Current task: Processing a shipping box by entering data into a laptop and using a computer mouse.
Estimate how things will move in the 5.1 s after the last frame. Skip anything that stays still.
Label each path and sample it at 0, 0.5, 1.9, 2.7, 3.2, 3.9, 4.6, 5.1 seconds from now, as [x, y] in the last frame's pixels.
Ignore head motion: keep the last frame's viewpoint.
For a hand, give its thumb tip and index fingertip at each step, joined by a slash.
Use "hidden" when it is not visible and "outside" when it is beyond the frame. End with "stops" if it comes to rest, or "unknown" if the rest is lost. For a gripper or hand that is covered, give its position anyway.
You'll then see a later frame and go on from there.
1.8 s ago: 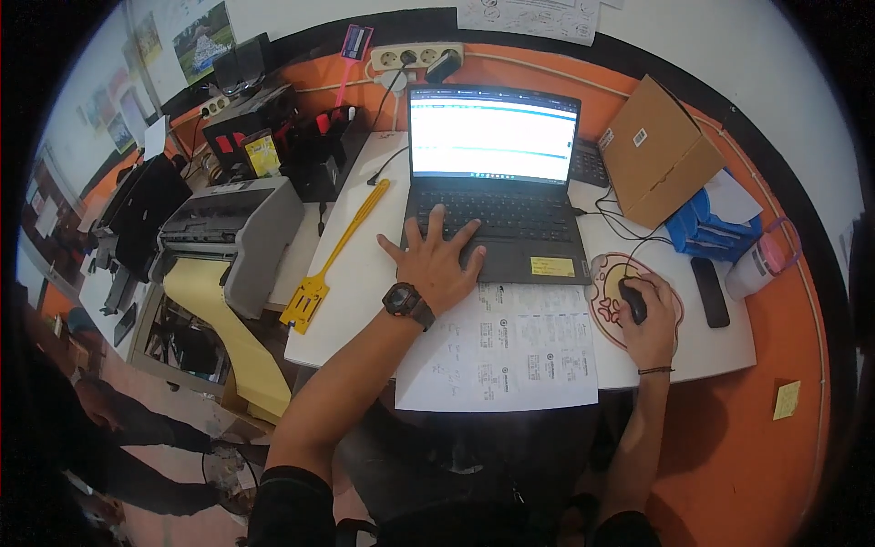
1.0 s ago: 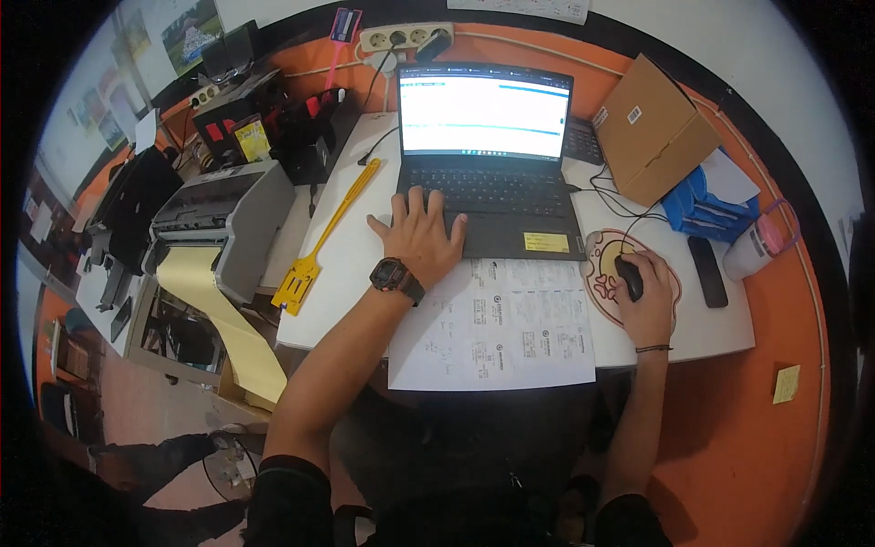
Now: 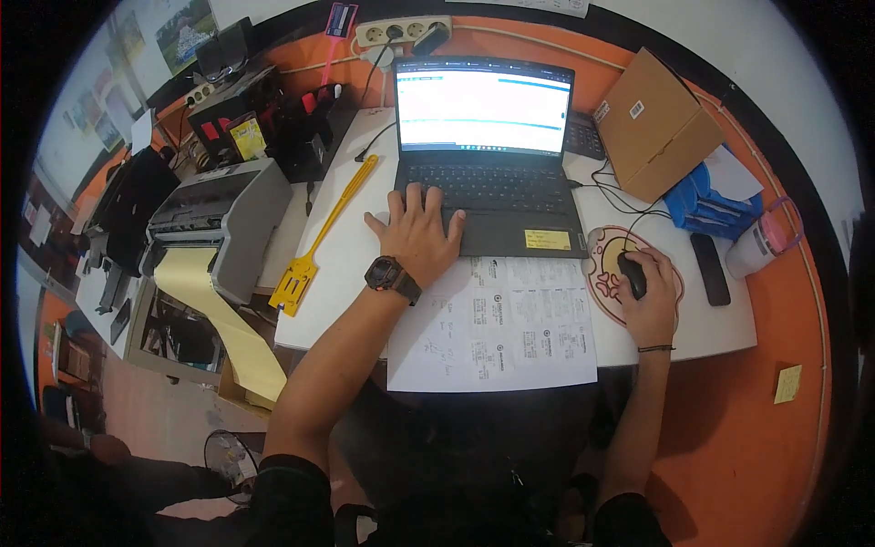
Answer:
left hand: [455, 217]/[431, 198] [453, 212]/[430, 197] [441, 209]/[429, 204] stops

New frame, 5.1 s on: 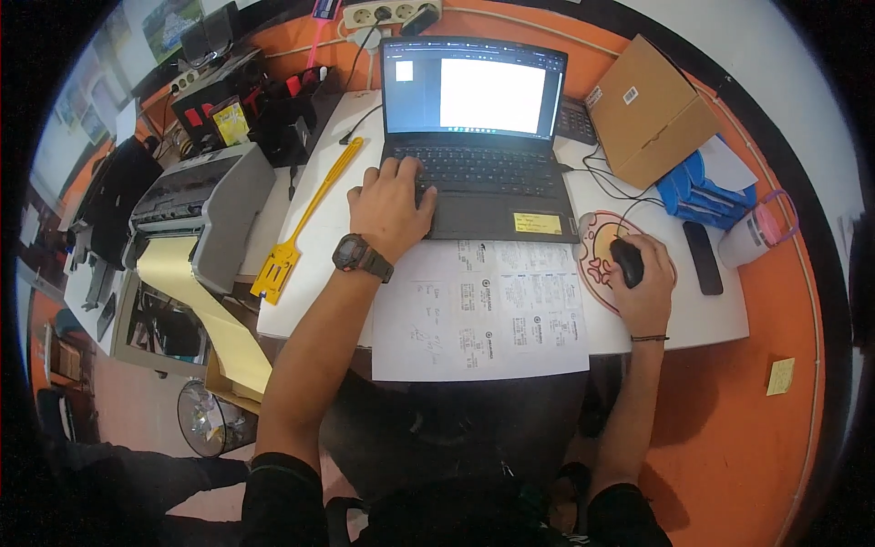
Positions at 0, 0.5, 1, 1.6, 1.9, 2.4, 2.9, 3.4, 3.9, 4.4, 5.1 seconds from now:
left hand: [429, 192]/[415, 173] [461, 262]/[447, 181] [453, 206]/[425, 174] [453, 206]/[420, 187] [447, 204]/[418, 188] [431, 192]/[413, 190] stops

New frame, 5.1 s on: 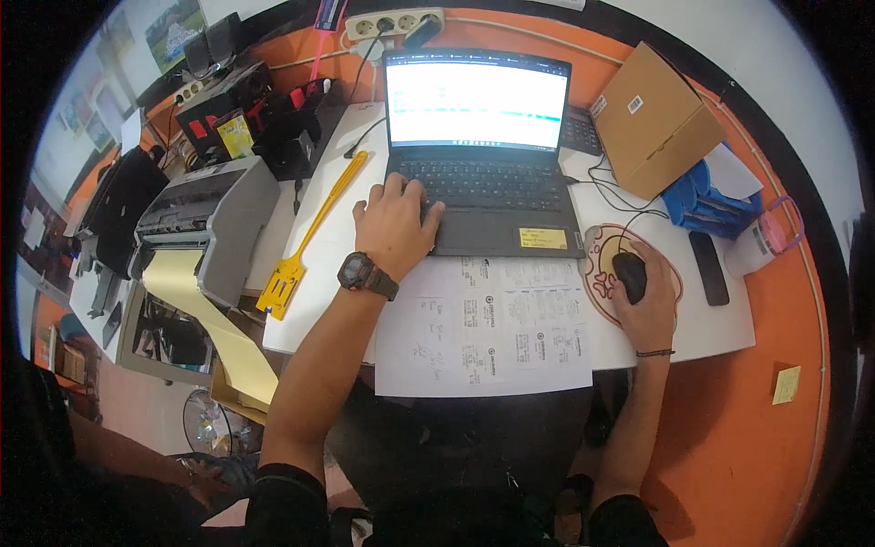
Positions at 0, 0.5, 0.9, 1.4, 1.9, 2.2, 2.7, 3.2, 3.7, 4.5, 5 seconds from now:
right hand: [623, 284]/[636, 245] [624, 285]/[633, 249] [624, 284]/[628, 257] [625, 284]/[633, 245] [624, 283]/[635, 240] [623, 283]/[634, 243] [626, 281]/[637, 241] [540, 223]/[543, 179] [453, 160]/[479, 131] [469, 170]/[482, 136] [463, 169]/[473, 138]

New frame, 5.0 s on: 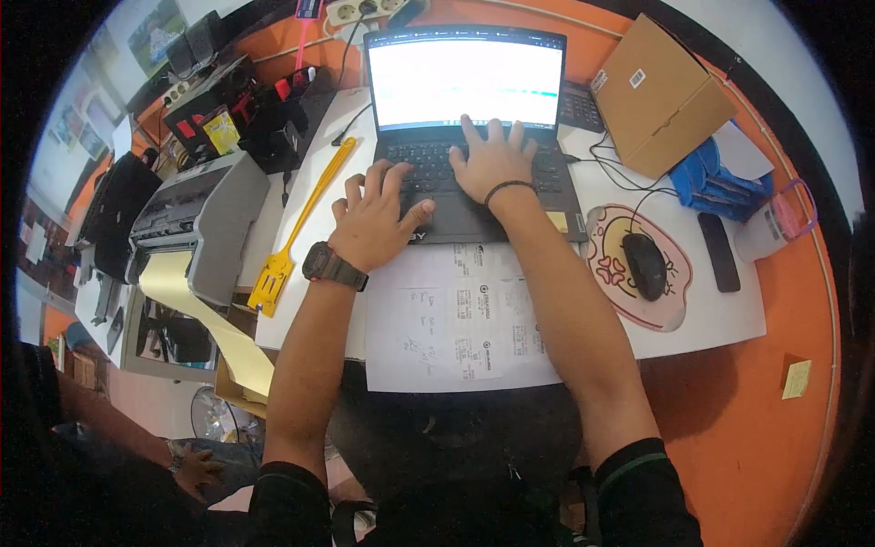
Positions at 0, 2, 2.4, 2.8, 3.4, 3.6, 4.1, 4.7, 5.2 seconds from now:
left hand: [431, 205]/[403, 170] [464, 241]/[456, 176] [457, 287]/[481, 203] [435, 203]/[414, 174] [439, 199]/[413, 184] [435, 191]/[409, 161] [426, 185]/[405, 160] [424, 187]/[408, 183] [420, 187]/[407, 173]
right hand: [457, 151]/[466, 118] [645, 266]/[659, 236] [636, 268]/[646, 236] [634, 272]/[637, 244] stops

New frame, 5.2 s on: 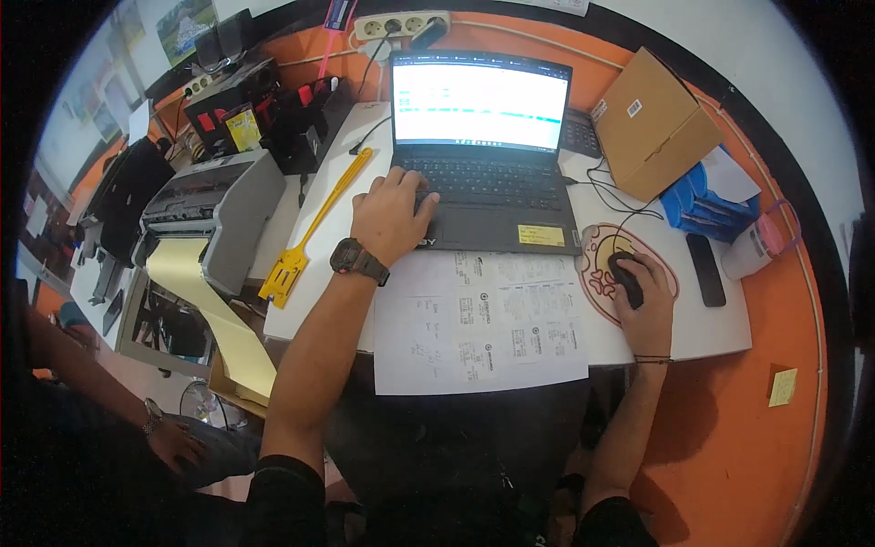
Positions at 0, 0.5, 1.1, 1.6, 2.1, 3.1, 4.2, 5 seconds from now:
left hand: [430, 199]/[418, 186] [471, 168]/[450, 140] [463, 166]/[446, 141] [456, 163]/[444, 143] [459, 164]/[447, 143] [459, 165]/[444, 140] [454, 167]/[439, 142] [452, 166]/[441, 139]

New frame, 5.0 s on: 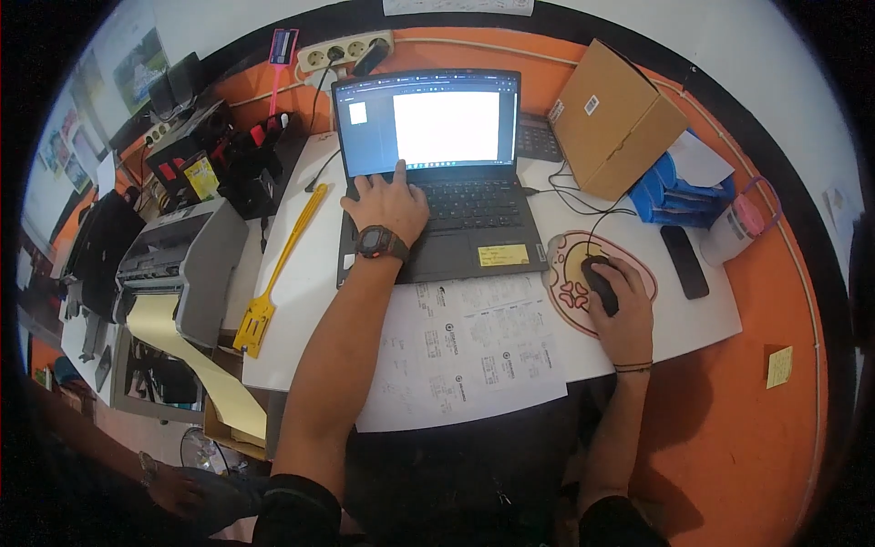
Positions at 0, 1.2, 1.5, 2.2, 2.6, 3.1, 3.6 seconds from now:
left hand: [408, 191]/[395, 164] [413, 193]/[399, 166] [413, 194]/[399, 166] [416, 192]/[399, 165] [426, 188]/[402, 163] stops

